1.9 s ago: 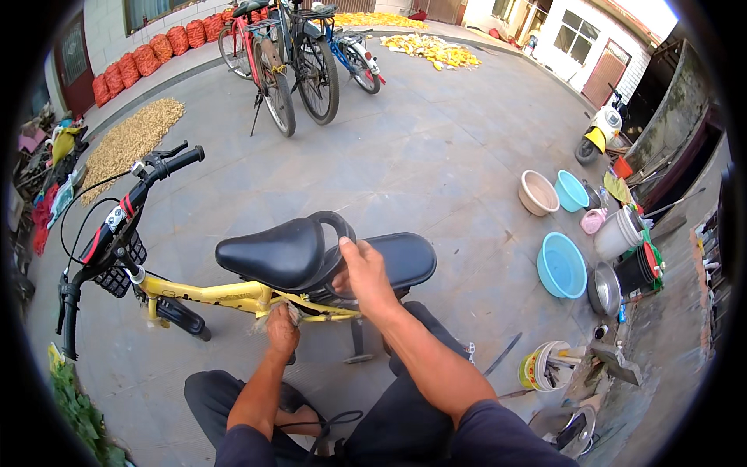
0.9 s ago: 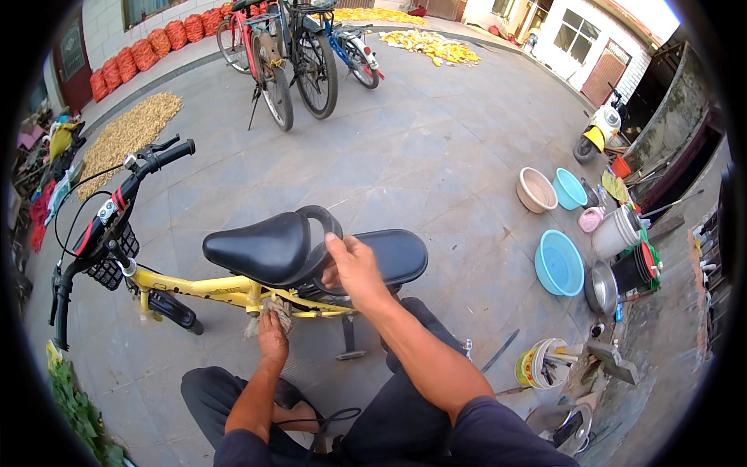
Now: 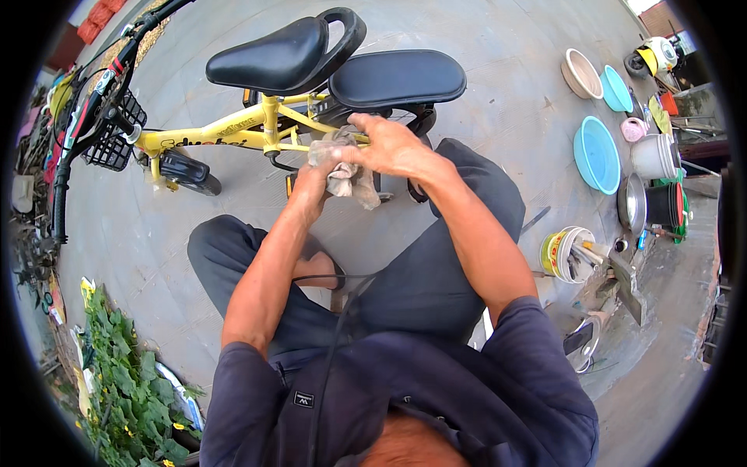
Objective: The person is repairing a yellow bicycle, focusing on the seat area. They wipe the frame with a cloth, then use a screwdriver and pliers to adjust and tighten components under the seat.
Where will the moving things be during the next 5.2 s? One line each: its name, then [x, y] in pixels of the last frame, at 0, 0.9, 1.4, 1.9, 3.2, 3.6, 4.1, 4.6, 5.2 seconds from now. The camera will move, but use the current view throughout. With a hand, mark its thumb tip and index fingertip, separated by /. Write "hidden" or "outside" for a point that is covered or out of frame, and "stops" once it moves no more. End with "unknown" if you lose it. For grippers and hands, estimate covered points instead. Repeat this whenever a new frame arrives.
dirty checked cloth: [348, 170] [342, 205] [371, 186] [369, 142] [359, 149] [360, 155] [379, 175] [371, 165] [404, 164]
left hand: [338, 154]/[341, 154] [274, 25]/[256, 34] [269, 21]/[249, 29] [264, 17]/[239, 18] [265, 17]/[242, 20] unknown
right hand: [341, 154]/[356, 120] [341, 204]/[346, 184] [374, 187]/[385, 174] [361, 151]/[389, 131] [358, 161]/[375, 141] [360, 173]/[377, 154] [382, 172]/[390, 165] [374, 159]/[376, 159] [397, 144]/[406, 134]

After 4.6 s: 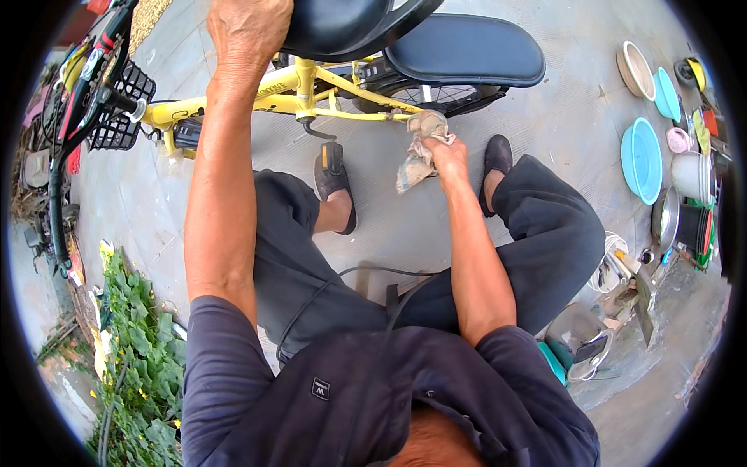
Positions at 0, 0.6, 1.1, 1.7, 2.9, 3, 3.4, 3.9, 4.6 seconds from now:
dirty checked cloth: [421, 142] [465, 148] [519, 106] [504, 109] [395, 203] [394, 211] [395, 214] [405, 230] [412, 223]
left hand: outside [329, 85]/[320, 76] [355, 79]/[355, 76] [358, 77]/[359, 67] [356, 76]/[358, 73] [358, 75]/[358, 72] [359, 76]/[360, 70] [355, 76]/[354, 71] [335, 74]/[333, 77]
right hand: [426, 137]/[427, 135] [459, 130]/[468, 117] [531, 79]/[536, 77] [503, 82]/[516, 73] [415, 208]/[410, 196] [411, 216]/[407, 206] [409, 223]/[401, 215] [407, 226]/[394, 212] [408, 195]/[402, 191]

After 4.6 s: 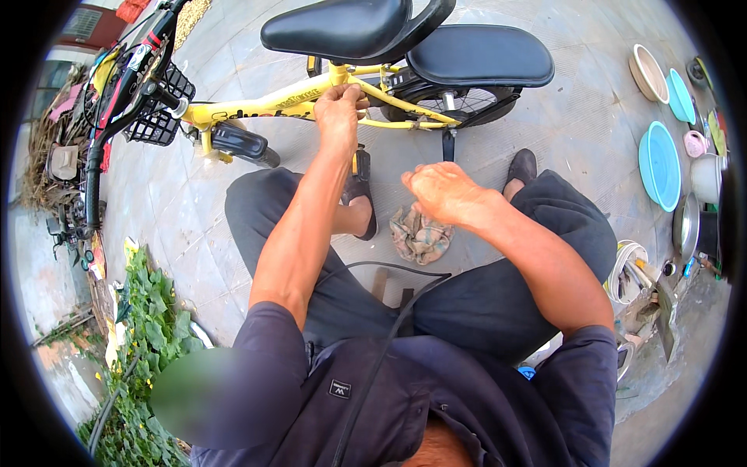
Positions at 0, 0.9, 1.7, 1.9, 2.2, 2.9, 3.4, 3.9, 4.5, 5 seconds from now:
yellow child's bicycle: [331, 82] [311, 88] [347, 87] [343, 87] [333, 88] [340, 85] [357, 88] [353, 85] stops
left hand: [358, 84]/[356, 87] [336, 73]/[342, 78] [319, 64]/[321, 47] [311, 67]/[315, 48] [312, 69]/[313, 47] [312, 67]/[312, 51] [336, 81]/[334, 57] [328, 72]/[325, 57] [332, 46]/[324, 34] [335, 43]/[330, 37]
right hand: [425, 194]/[419, 192] [417, 97]/[422, 85] [448, 25]/[434, 35] [427, 13]/[414, 23] [372, 8]/[376, 7] outside/[406, 10] outside/[427, 11] outside/[424, 11] outside/[421, 3] outside/[425, 2]

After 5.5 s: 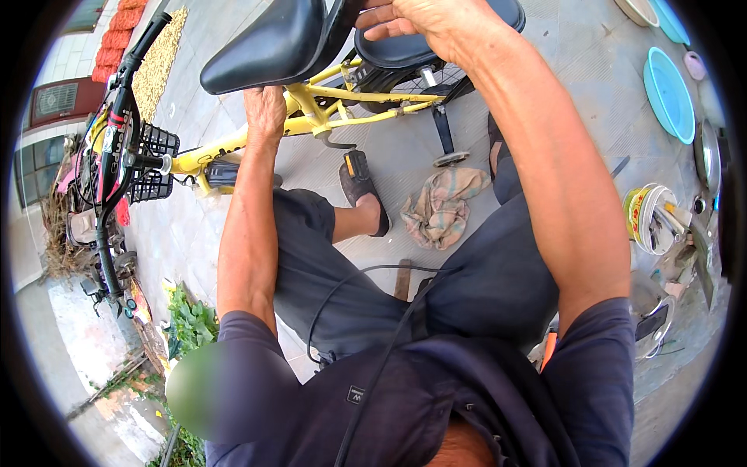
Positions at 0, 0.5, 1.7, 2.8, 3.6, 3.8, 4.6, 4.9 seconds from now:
yellow child's bicycle: [301, 103] [304, 104] [305, 98] [302, 104] [320, 99] [321, 99] [318, 96] [315, 97]
left hand: [280, 61]/[279, 56] [276, 63]/[279, 59] [330, 112]/[326, 109] [336, 120]/[341, 120] [351, 101]/[362, 98] [352, 100]/[361, 97] [357, 103]/[358, 103] [348, 102]/[354, 103]

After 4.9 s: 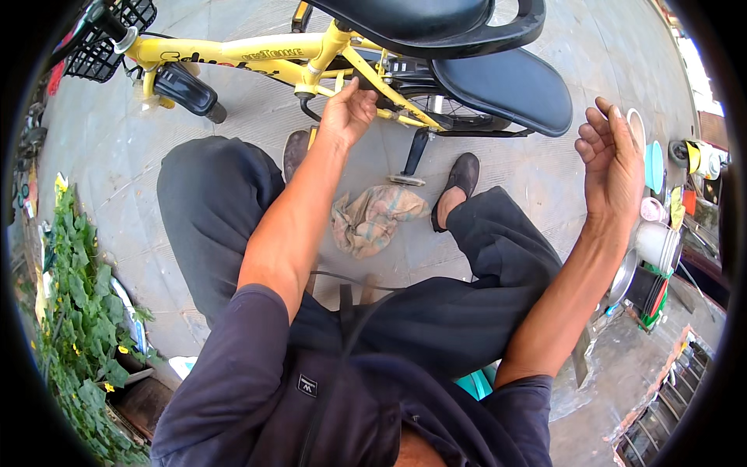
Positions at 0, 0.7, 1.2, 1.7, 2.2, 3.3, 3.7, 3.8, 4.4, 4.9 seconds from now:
left hand: [354, 78]/[358, 81] [370, 84]/[368, 77] [366, 77]/[370, 73] [359, 70]/[363, 64] [371, 69]/[377, 63] [370, 65]/[372, 66] [364, 80]/[372, 63] [367, 85]/[372, 60] [367, 71]/[378, 58] [373, 59]/[374, 61]
right hand: [615, 110]/[597, 102] [594, 100]/[576, 95] [593, 97]/[573, 90] [602, 102]/[582, 96] [597, 107]/[580, 101] [600, 108]/[581, 102] [612, 118]/[590, 108] [613, 117]/[590, 105] [614, 116]/[591, 105] [624, 127]/[603, 108]

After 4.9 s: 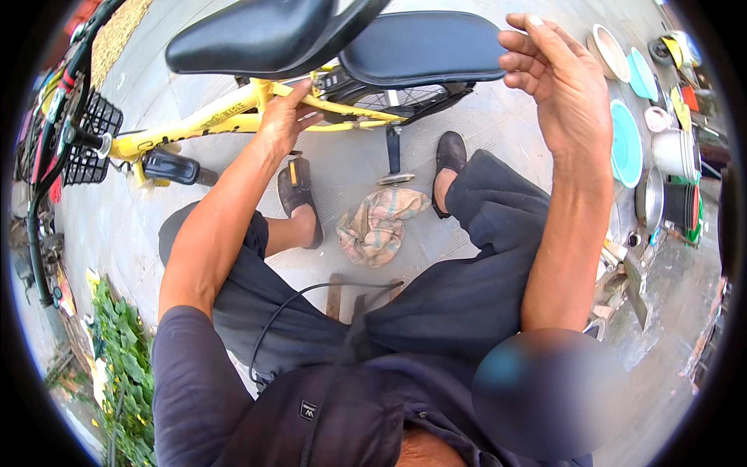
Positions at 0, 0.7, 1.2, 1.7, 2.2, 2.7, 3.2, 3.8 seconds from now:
yellow child's bicycle: [259, 98] [242, 93] [235, 87] [230, 95] [243, 99] [269, 91] [268, 93] [265, 98]
yellow-handled screwdriver: hidden [519, 288] [519, 288] [510, 274] [517, 271] [595, 188] [385, 93] [374, 59]
left hand: [309, 84]/[315, 85] [292, 84]/[296, 79] [278, 80]/[282, 77] [273, 84]/[279, 81] [295, 87]/[299, 82] [315, 85]/[319, 79] stops
right hand: [537, 25]/[512, 21] [504, 247]/[499, 248] [473, 267]/[473, 268] [498, 288]/[499, 287] [503, 281]/[503, 282] [603, 234]/[606, 200] [442, 107]/[445, 83] [406, 51]/[426, 41]

